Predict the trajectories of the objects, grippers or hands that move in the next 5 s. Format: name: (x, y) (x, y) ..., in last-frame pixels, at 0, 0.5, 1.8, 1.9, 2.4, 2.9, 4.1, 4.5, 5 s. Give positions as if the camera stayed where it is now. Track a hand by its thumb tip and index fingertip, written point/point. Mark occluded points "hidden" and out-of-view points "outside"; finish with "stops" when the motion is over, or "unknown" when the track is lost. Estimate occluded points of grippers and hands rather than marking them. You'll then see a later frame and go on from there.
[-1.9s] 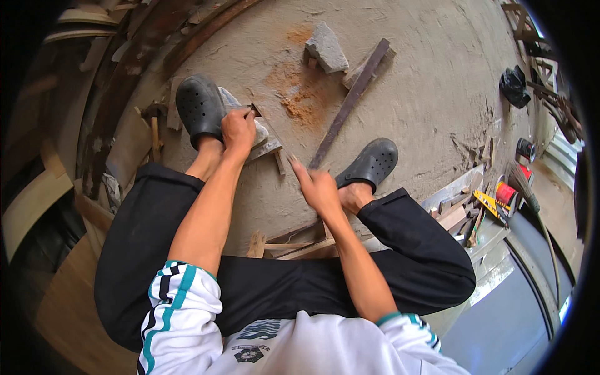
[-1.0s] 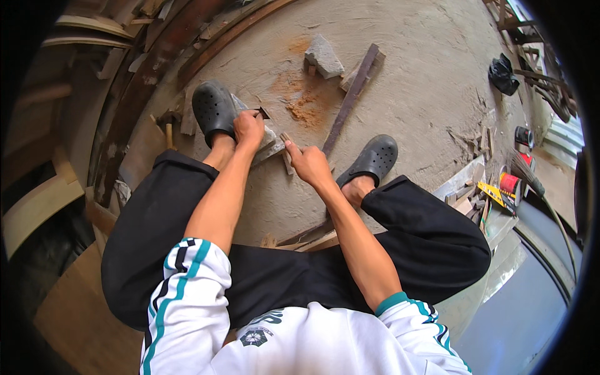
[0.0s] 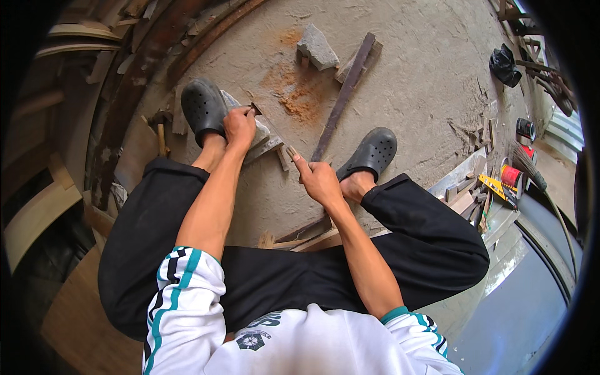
hand saw with wooden handle: (289, 148) (297, 156) (282, 146) (289, 149) (289, 142) (290, 150) (295, 168) (302, 171) (305, 168)
right hand: (299, 161)/(306, 182) (307, 167)/(315, 189) (295, 159)/(304, 179) (299, 158)/(308, 178) (297, 150)/(315, 168) (296, 165)/(305, 183) (300, 182)/(310, 200) (308, 182)/(317, 203) (317, 181)/(322, 204)

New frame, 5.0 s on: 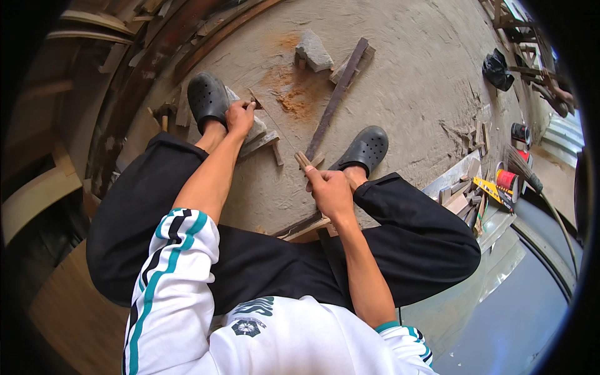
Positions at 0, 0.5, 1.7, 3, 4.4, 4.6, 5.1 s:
hand saw with wooden handle: (298, 154) (305, 152) (303, 158) (292, 143) (293, 140) (297, 146) (299, 148)
right hand: (308, 166)/(313, 190) (315, 167)/(324, 188) (314, 171)/(319, 195) (300, 153)/(305, 170) (303, 156)/(313, 169) (311, 162)/(320, 177) (308, 162)/(314, 173)

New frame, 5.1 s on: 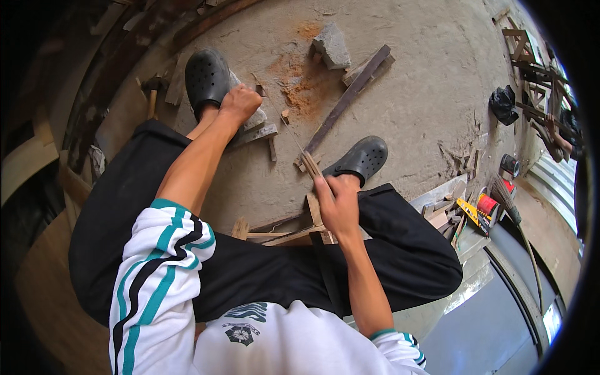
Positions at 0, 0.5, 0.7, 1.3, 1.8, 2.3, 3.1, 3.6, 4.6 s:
hand saw with wooden handle: (306, 155) (290, 114) (313, 171) (293, 130) (307, 160) (304, 155) (305, 151) (286, 118) (296, 133)
right hand: (314, 173)/(317, 183) (302, 140)/(305, 153) (317, 183)/(318, 190) (304, 157)/(305, 152) (316, 180)/(315, 172) (311, 170)/(311, 167) (310, 167)/(309, 156) (295, 139)/(295, 133) (307, 159)/(310, 162)

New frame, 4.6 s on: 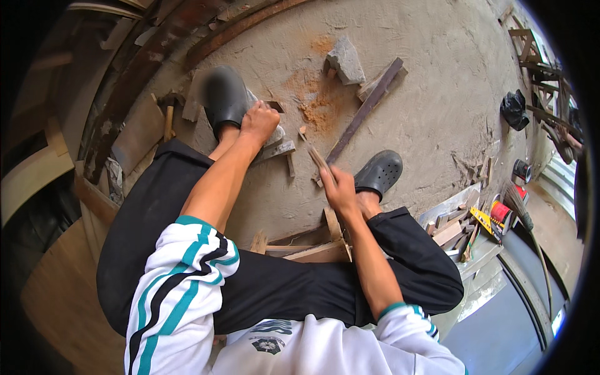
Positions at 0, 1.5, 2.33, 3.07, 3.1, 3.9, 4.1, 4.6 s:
hand saw with wooden handle: (312, 150) (313, 137) (320, 156) (309, 142) (316, 153) (324, 175) (322, 166) (319, 154)
right hand: (324, 176)/(326, 179) (323, 166)/(328, 170) (332, 176)/(335, 183) (326, 178)/(326, 179) (327, 186)/(327, 185) (333, 194)/(337, 197) (331, 186)/(335, 192) (326, 177)/(329, 176)

